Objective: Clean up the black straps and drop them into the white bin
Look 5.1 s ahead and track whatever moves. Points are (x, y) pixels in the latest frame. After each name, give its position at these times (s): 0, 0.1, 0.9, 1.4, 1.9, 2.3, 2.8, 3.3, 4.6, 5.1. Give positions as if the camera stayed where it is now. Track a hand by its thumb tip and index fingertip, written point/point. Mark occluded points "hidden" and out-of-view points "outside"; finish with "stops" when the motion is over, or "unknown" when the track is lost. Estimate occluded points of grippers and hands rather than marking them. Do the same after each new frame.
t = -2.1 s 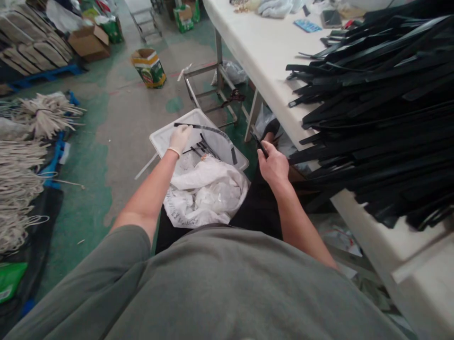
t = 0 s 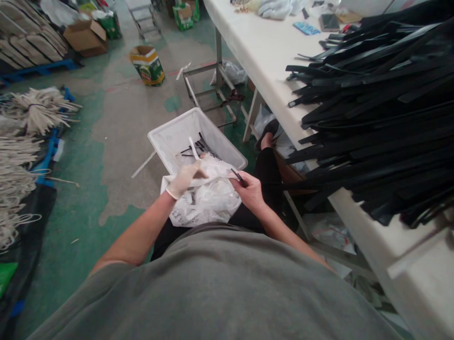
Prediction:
black strap: (239, 178) (236, 180) (243, 177) (235, 179) (232, 183) (224, 188) (223, 189) (222, 191) (214, 179) (215, 181)
clear plastic sleeve: (202, 164) (213, 178) (214, 185) (221, 186) (215, 181) (214, 181) (214, 182) (215, 184) (201, 168) (192, 168)
left hand: (201, 160)/(205, 175) (211, 169)/(218, 189) (213, 182)/(214, 185) (218, 181)/(219, 184) (212, 175)/(210, 182) (212, 173)/(212, 178) (212, 175)/(214, 178) (217, 179)/(219, 182) (208, 175)/(209, 176) (207, 174)/(208, 177)
right hand: (231, 179)/(227, 179) (228, 182)/(225, 182) (242, 185)/(228, 191) (225, 188)/(226, 194) (228, 189)/(225, 204) (220, 194)/(222, 213) (220, 195)/(222, 213) (217, 194)/(220, 215) (219, 188)/(222, 197) (224, 188)/(227, 197)

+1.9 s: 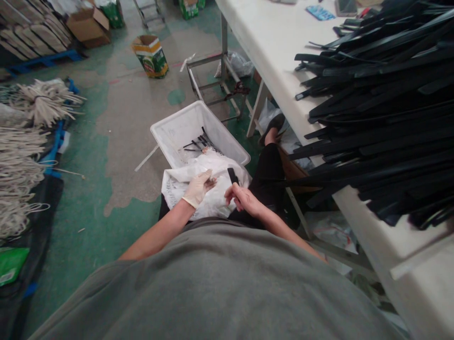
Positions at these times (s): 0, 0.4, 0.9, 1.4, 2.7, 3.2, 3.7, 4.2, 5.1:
black strap: (233, 178) (224, 183) (224, 184) (223, 186) (215, 174) (215, 176) (212, 171) (219, 180) (220, 175)
clear plastic sleeve: (216, 176) (214, 175) (215, 176) (216, 178) (202, 162) (193, 161) (201, 166) (207, 172) (211, 170)
left hand: (213, 170)/(211, 176) (213, 167)/(213, 172) (213, 170)/(215, 172) (218, 173)/(220, 177) (209, 169)/(210, 170) (208, 169)/(209, 171) (215, 174)/(217, 178) (212, 172)/(214, 174) (230, 185)/(233, 186)
right hand: (229, 184)/(225, 198) (221, 189)/(222, 208) (220, 189)/(222, 208) (218, 189)/(219, 209) (220, 183)/(223, 191) (225, 183)/(228, 192) (223, 182)/(227, 191) (223, 186)/(225, 194) (232, 185)/(231, 176)

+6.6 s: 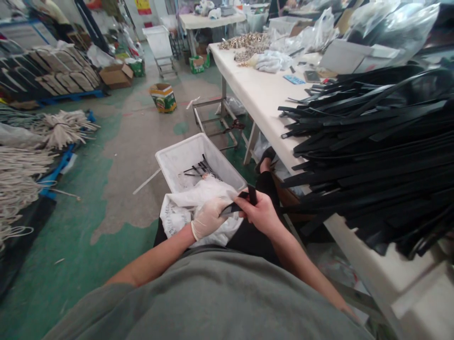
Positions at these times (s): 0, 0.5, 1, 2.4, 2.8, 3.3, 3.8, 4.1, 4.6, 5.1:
black strap: (233, 206) (218, 210) (215, 172) hidden hidden hidden hidden hidden hidden hidden
black strap: (253, 195) (323, 206) (254, 177) (196, 172) (198, 230) (204, 209) (214, 197) (211, 202) (229, 185) (202, 211)
clear plastic sleeve: (226, 211) (215, 210) (215, 172) hidden hidden hidden hidden hidden hidden hidden
clear plastic sleeve: hidden hidden hidden (179, 173) (180, 228) (186, 214) (196, 198) (196, 207) (118, 144) (169, 194)
left hand: (232, 214)/(236, 210) (201, 174)/(201, 178) (201, 154)/(200, 156) (159, 165)/(174, 184) (169, 193)/(193, 220) (178, 208)/(194, 204) (190, 215)/(199, 205) (195, 228)/(198, 234) (65, 127)/(74, 122) (182, 192)/(188, 195)
right hand: (235, 197)/(240, 201) (294, 205)/(292, 204) (252, 176)/(252, 174) (177, 182)/(170, 181) (195, 217)/(187, 230) (203, 201)/(197, 210) (215, 192)/(205, 200) (214, 195)/(207, 203) (217, 189)/(213, 202) (194, 217)/(198, 235)

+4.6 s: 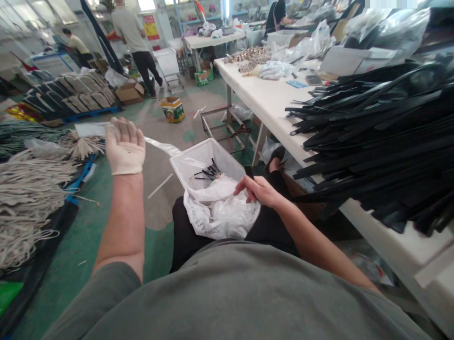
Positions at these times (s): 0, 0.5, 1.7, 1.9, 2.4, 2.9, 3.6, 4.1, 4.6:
black strap: (250, 174) (224, 201) (232, 181) (231, 180) (232, 183) (235, 182) (231, 185) (235, 211) (235, 234)
clear plastic sleeve: (155, 144) (192, 188) (213, 166) (208, 171) (218, 177) (221, 177) (221, 180) (228, 203) (235, 234)
left hand: (119, 130)/(127, 126) (204, 186)/(209, 189) (222, 170)/(228, 173) (225, 171)/(232, 173) (227, 175)/(233, 177) (223, 176)/(231, 175) (221, 179)/(229, 178) (203, 175)/(218, 175) (231, 195)/(236, 194)
right hand: (240, 176)/(235, 191) (217, 206)/(222, 222) (238, 186)/(232, 172) (236, 184)/(231, 169) (237, 186)/(233, 173) (237, 186)/(234, 172) (241, 189)/(234, 189) (260, 209)/(256, 216) (260, 177)/(254, 179)

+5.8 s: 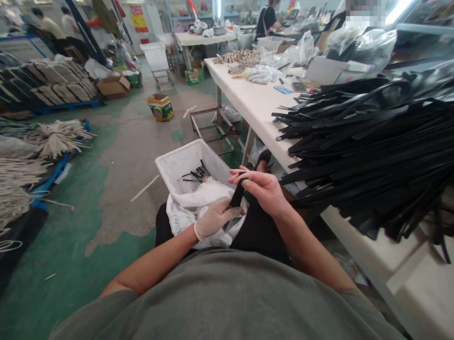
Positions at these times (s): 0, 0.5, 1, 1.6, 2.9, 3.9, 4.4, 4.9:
black strap: (237, 196) (227, 225) (214, 171) hidden hidden hidden hidden hidden
clear plastic sleeve: (231, 212) (224, 226) (214, 171) hidden hidden hidden hidden hidden
clear plastic sleeve: hidden hidden hidden hidden (226, 176) (226, 181) (229, 191) (234, 187)
left hand: (242, 208)/(243, 211) (202, 168)/(206, 173) unknown
right hand: (238, 182)/(230, 185) (305, 184)/(303, 179) (255, 183)/(251, 175) (243, 198)/(238, 194) (228, 165)/(220, 173) (220, 194)/(223, 196) (221, 201)/(220, 203) (224, 196)/(223, 197)

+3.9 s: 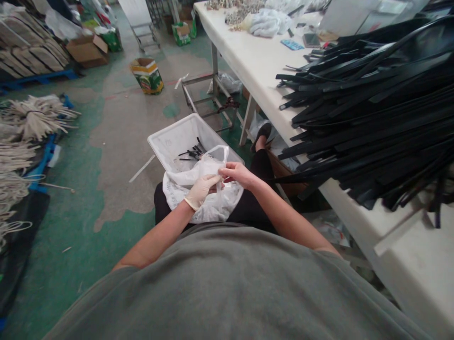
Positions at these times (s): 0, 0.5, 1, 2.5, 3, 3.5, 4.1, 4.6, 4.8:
bunch of black straps: hidden hidden hidden hidden (311, 147) (247, 139) (227, 180) (236, 187) (237, 187)
clear plastic sleeve: (222, 157) (226, 168) (230, 163) hidden hidden hidden (190, 179) (195, 183) (195, 182)
left hand: (222, 176)/(222, 180) (222, 178)/(223, 186) (226, 196)/(226, 192) unknown
right hand: (216, 170)/(219, 173) (217, 178)/(216, 180) (220, 172)/(220, 173) (368, 136)/(351, 128) (362, 134)/(349, 132) (266, 152)/(268, 150) (219, 192)/(217, 186) (227, 196)/(224, 199) (226, 194)/(223, 196)

